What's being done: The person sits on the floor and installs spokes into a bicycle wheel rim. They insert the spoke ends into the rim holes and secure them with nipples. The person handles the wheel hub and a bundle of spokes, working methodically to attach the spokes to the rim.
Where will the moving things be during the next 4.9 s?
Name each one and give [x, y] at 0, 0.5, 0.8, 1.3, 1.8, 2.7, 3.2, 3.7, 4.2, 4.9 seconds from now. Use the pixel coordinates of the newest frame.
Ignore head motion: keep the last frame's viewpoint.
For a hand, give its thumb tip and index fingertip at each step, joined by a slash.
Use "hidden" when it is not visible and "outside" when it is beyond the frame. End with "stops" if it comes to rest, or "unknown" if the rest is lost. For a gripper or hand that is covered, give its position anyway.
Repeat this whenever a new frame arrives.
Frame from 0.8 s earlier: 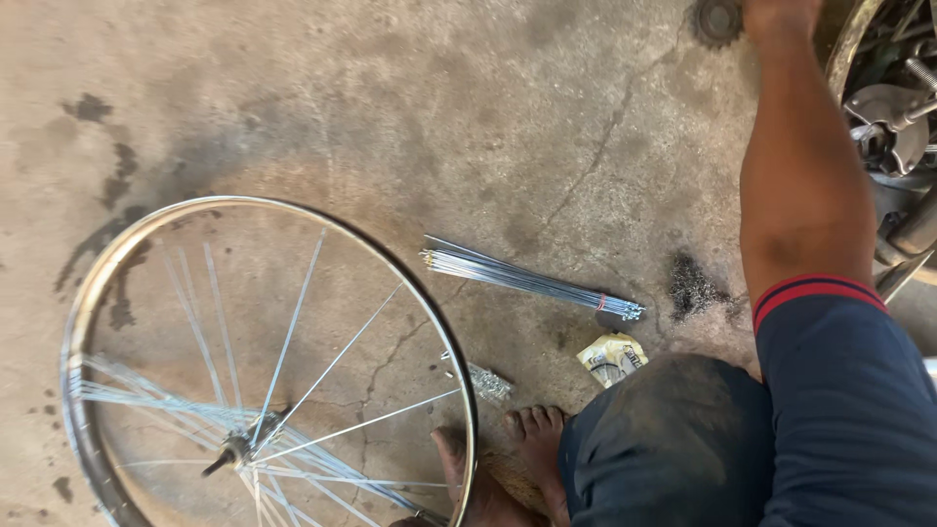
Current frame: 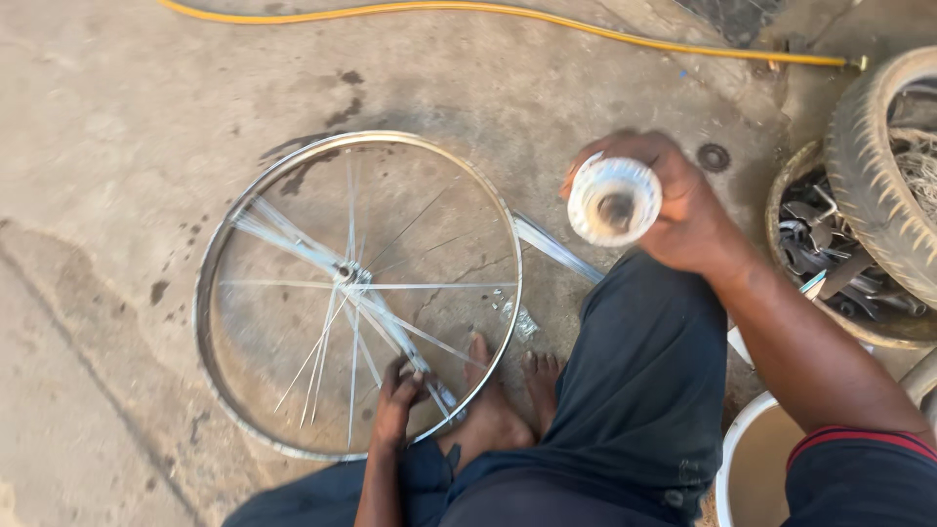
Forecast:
silver bicycle wheel hub with axle: [615, 201] [478, 424] [423, 487] [429, 477] [435, 471] [428, 460] [436, 451] stops
left hand: [416, 374]/[410, 352] [371, 381]/[359, 351] outside/[361, 510] [372, 499]/[373, 497] [384, 486]/[382, 489] [381, 469]/[381, 467] [389, 462]/[395, 455] [384, 467]/[394, 458] [378, 467]/[387, 461] [374, 473]/[385, 472]
right hand: [589, 224]/[603, 168] [476, 459]/[450, 397] [436, 451]/[411, 420] [445, 443]/[418, 418] [445, 440]/[420, 418] [438, 431]/[407, 409] [452, 429]/[423, 406] [452, 436]/[422, 410] [448, 452]/[411, 416] [467, 467]/[419, 413]

